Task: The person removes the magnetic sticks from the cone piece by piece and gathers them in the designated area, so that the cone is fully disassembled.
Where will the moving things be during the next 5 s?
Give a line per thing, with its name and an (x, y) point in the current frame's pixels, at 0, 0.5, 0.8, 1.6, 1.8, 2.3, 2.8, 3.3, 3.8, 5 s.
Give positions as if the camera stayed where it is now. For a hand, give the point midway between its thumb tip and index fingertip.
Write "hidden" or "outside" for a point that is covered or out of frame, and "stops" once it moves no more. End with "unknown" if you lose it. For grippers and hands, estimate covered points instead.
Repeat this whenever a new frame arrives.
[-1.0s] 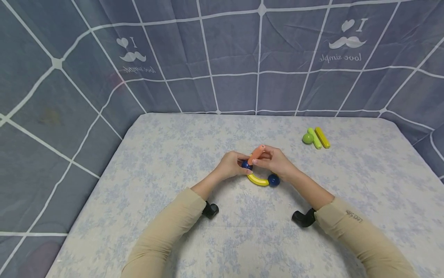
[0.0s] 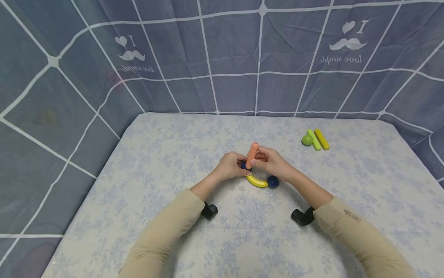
salmon-orange straight magnetic stick: (252, 155) (252, 155) (254, 152) (264, 149) (271, 147) (294, 141) (311, 134) (332, 130) (341, 132) (333, 137)
right hand: (246, 158) (247, 158) (250, 157) (262, 151) (269, 148) (291, 141) (309, 135) (330, 129) (339, 131) (333, 136)

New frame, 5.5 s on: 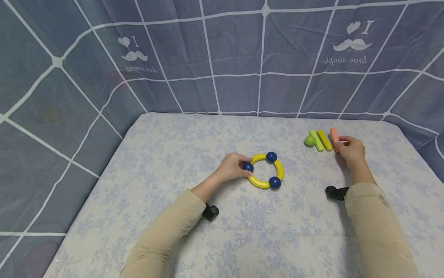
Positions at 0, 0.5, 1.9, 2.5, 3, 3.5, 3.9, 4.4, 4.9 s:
left hand: (251, 167) (251, 168) (253, 169) (254, 179) stops
right hand: (337, 140) (335, 140) (315, 137) (284, 167) (275, 182) (270, 186) (270, 188) (269, 184) (269, 180)

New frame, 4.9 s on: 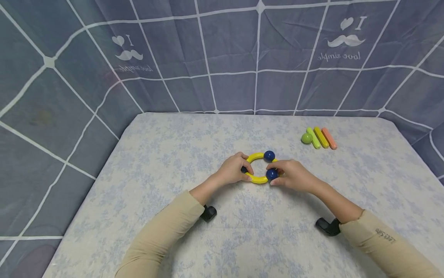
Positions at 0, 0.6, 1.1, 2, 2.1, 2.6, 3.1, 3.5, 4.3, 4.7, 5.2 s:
dark blue magnetic ball: (272, 175) (271, 173) (271, 172) (270, 170) (270, 170) (269, 168) (268, 166) (290, 142) (306, 141) (308, 146) (309, 148)
right hand: (266, 177) (266, 176) (266, 174) (266, 170) (265, 170) (265, 168) (265, 165) (286, 141) (303, 140) (304, 144) (305, 146)

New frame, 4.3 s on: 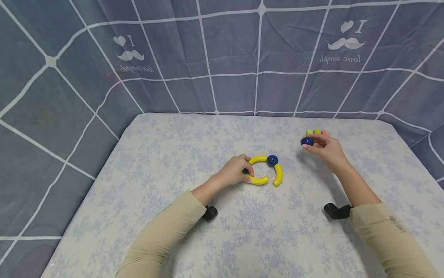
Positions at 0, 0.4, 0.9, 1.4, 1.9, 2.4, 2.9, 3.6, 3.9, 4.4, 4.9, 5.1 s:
left hand: (252, 180) (252, 179) (252, 179) (252, 179) (252, 179) (252, 179) (252, 179) (253, 179) (252, 179) (250, 166) stops
right hand: (303, 141) (304, 146) (305, 147) (304, 147) (304, 147) (305, 146) (307, 143) (264, 168) (257, 177) (254, 179) stops

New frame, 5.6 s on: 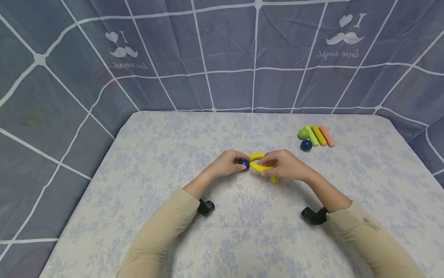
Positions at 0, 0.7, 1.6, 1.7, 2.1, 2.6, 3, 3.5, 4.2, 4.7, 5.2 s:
dark blue magnetic ball: (270, 158) (270, 158) (270, 158) (270, 158) (270, 158) (267, 159) (263, 158) (254, 158) (248, 158) stops
dark blue magnetic ball: (244, 164) (245, 164) (244, 165) (244, 165) (245, 165) (245, 171) (240, 173) (236, 178) (233, 181) stops
curved yellow magnetic stick: (260, 168) (287, 136) stops
curved yellow magnetic stick: (275, 178) (275, 178) (275, 178) (275, 178) (275, 178) (276, 175) (272, 174) (266, 171) (263, 171) (264, 171) (267, 169)
curved yellow magnetic stick: (257, 156) (257, 156) (257, 156) (257, 156) (257, 156) (254, 159) (249, 159) (240, 165) (236, 168) stops
right hand: (258, 170) (285, 138) (281, 136) (279, 140) (273, 156) (271, 165) (267, 165) (259, 164) (253, 163) (253, 164) (258, 161)

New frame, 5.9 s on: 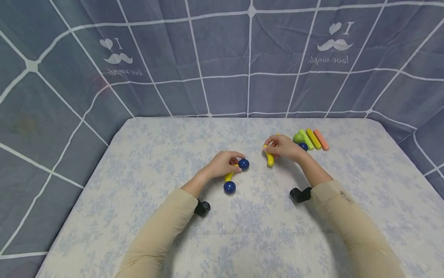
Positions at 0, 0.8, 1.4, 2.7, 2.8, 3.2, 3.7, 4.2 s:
curved yellow magnetic stick: (269, 156) (269, 146) (269, 144) (267, 140) stops
left hand: (241, 164) (241, 164) (242, 163) (233, 168) stops
right hand: (262, 149) (264, 139) (261, 138) (247, 151) (245, 156) (239, 164) stops

